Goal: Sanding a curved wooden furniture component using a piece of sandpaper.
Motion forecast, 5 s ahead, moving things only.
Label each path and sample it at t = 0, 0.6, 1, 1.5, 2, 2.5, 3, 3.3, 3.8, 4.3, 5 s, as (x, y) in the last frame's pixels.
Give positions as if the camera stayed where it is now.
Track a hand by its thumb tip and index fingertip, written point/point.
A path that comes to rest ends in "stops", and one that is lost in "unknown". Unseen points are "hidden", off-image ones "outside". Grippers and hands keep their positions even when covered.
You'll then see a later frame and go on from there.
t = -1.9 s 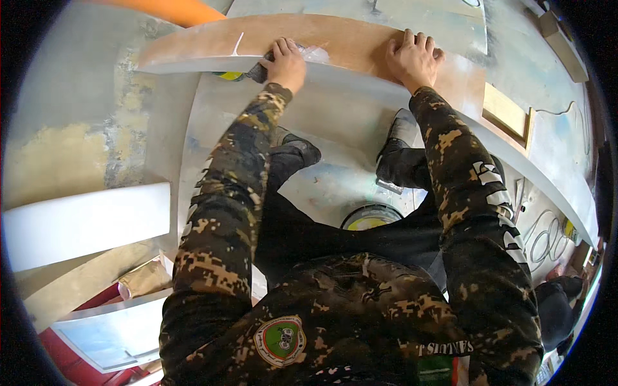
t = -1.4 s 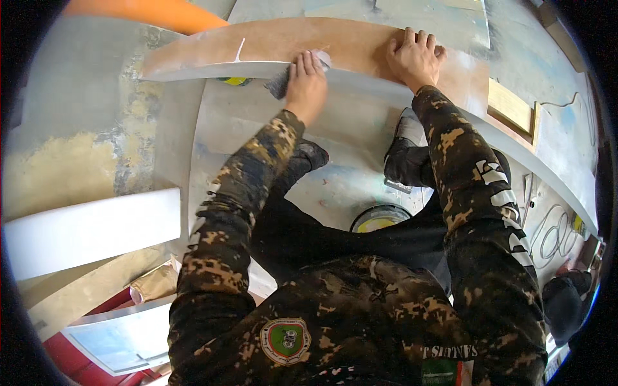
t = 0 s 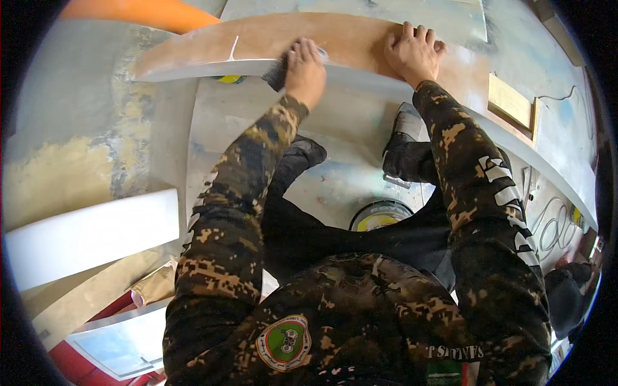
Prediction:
dark folded sandpaper: (284, 69) (291, 69) (307, 73) (276, 64) (294, 78) (365, 89) (307, 77) (276, 84) (266, 69) (277, 72) (279, 72)
left hand: (312, 66)/(309, 41) (317, 67)/(311, 44) (333, 69)/(333, 45) (308, 57)/(305, 38) (320, 70)/(318, 47) (400, 100)/(400, 72) (340, 71)/(340, 47) (305, 68)/(302, 48) (284, 60)/(281, 41) (290, 64)/(288, 45) unknown

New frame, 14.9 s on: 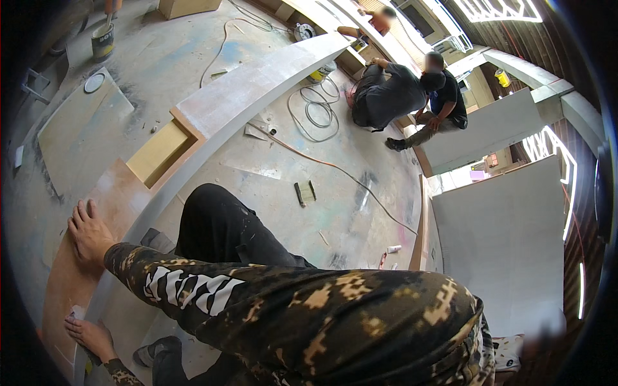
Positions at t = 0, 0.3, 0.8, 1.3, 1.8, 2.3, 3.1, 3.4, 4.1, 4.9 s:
dark folded sandpaper: (92, 352) (92, 353) (92, 353) (93, 352) (92, 351) (92, 349) (70, 306) (63, 290) (65, 267) (76, 262)
left hand: (90, 322)/(63, 317) (91, 323)/(64, 318) (91, 324)/(64, 317) (90, 324)/(64, 317) (90, 323)/(63, 317) (91, 323)/(64, 316) (75, 314)/(55, 308) (76, 298)/(57, 281) (79, 271)/(60, 252) (86, 275)/(67, 254)

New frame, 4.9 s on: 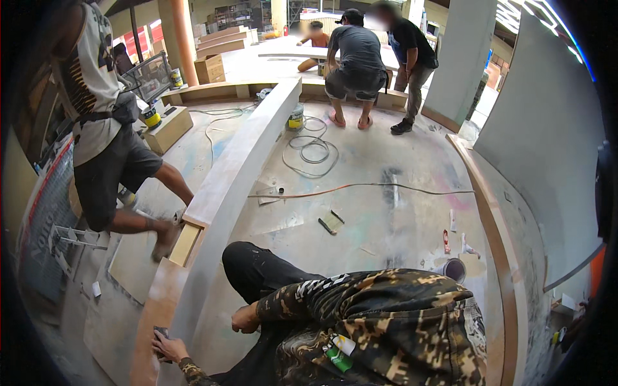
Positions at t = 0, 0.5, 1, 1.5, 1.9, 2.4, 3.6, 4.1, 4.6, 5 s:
left hand: (170, 343)/(153, 331) (172, 341)/(154, 330) (172, 343)/(153, 334) (171, 344)/(152, 337) (174, 344)/(154, 337) (176, 340)/(155, 333) (179, 344)/(157, 339) (184, 333)/(167, 333) (184, 343)/(169, 343) (183, 344)/(159, 338)

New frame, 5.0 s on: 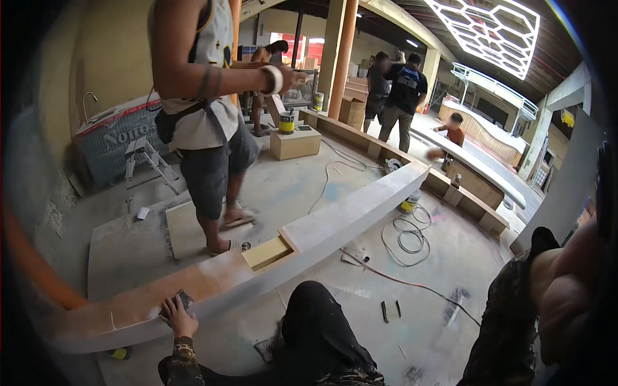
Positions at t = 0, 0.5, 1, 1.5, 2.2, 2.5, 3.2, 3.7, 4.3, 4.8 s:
dark folded sandpaper: (180, 303) (178, 303) (196, 312) (189, 305) (185, 303) (182, 305) (172, 295) (166, 292) (175, 300) (161, 294)
left hand: (193, 318)/(175, 298) (181, 318)/(174, 303) (192, 318)/(189, 306) (155, 324)/(136, 313) (159, 343)/(145, 324) (160, 343)/(145, 324) (154, 339)/(143, 323) stops

